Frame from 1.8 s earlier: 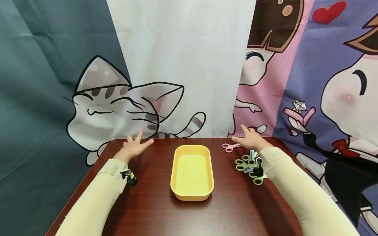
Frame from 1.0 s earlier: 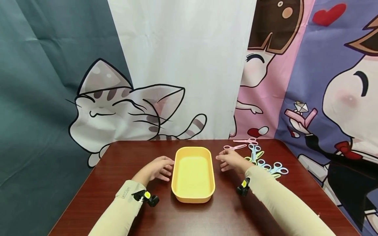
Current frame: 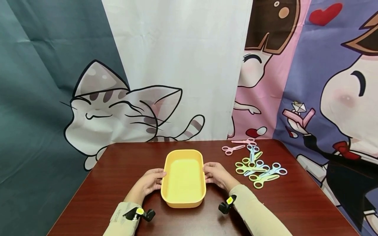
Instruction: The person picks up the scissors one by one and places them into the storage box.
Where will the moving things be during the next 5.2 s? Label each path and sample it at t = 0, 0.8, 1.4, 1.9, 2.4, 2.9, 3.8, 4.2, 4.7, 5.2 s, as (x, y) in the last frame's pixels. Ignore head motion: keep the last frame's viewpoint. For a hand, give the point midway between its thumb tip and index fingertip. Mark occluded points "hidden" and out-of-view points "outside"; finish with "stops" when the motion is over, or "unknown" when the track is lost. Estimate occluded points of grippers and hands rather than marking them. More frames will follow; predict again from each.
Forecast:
right hand: (202, 171) (202, 169) (226, 141) (246, 139) (246, 143) (244, 143) (245, 146) (246, 147) (248, 145) (249, 145)

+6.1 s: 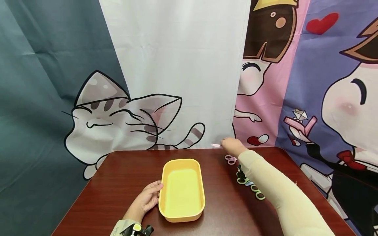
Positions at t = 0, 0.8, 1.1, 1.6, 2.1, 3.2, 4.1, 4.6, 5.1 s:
pink scissors: (219, 146) (180, 163) (176, 170) (176, 176) (175, 176) (177, 185) stops
right hand: (224, 148) (185, 165) (179, 172) (181, 177) (181, 180) (221, 150) (256, 164) (258, 165) (258, 169)

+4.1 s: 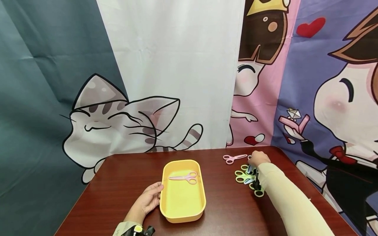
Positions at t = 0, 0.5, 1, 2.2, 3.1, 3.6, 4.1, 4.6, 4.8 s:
green scissors: (246, 168) (246, 168) (248, 167) (247, 169) (238, 167) (209, 167) (181, 175) (178, 184) (177, 186)
light blue scissors: (251, 165) (250, 163) (249, 162) (246, 161) hidden hidden (244, 161) stops
right hand: (253, 163) (255, 163) (255, 168) (254, 169) (242, 169) (214, 168) (187, 177) (183, 185) (183, 187)

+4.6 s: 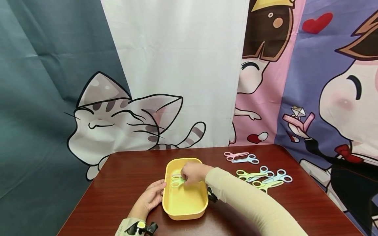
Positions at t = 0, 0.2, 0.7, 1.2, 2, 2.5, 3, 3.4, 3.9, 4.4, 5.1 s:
light blue scissors: (280, 177) (280, 177) (280, 177) (280, 177) (280, 177) (280, 177) (275, 178) (275, 178) (274, 178) (278, 177) (237, 164)
right hand: (186, 183) (186, 185) (186, 185) (185, 184) (227, 160) (270, 169) (279, 176) (280, 178) (282, 179) (287, 177) (244, 167)

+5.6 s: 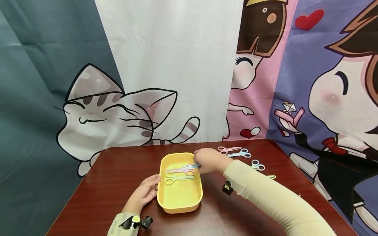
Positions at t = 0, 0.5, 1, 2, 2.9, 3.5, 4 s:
light blue scissors: (193, 167) (178, 178) (178, 186) (178, 186) (184, 187) stops
right hand: (199, 169) (185, 180) (186, 187) (182, 186) (209, 158) (243, 168) (246, 171)

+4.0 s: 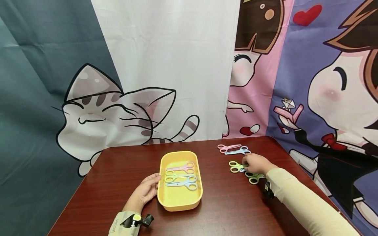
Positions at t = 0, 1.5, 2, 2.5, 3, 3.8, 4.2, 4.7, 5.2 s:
green scissors: (239, 167) (187, 175) (175, 192) (176, 198) stops
right hand: (246, 169) (191, 177) (184, 192) (183, 198) (184, 185) (184, 187) (185, 168) (198, 156) (184, 166)

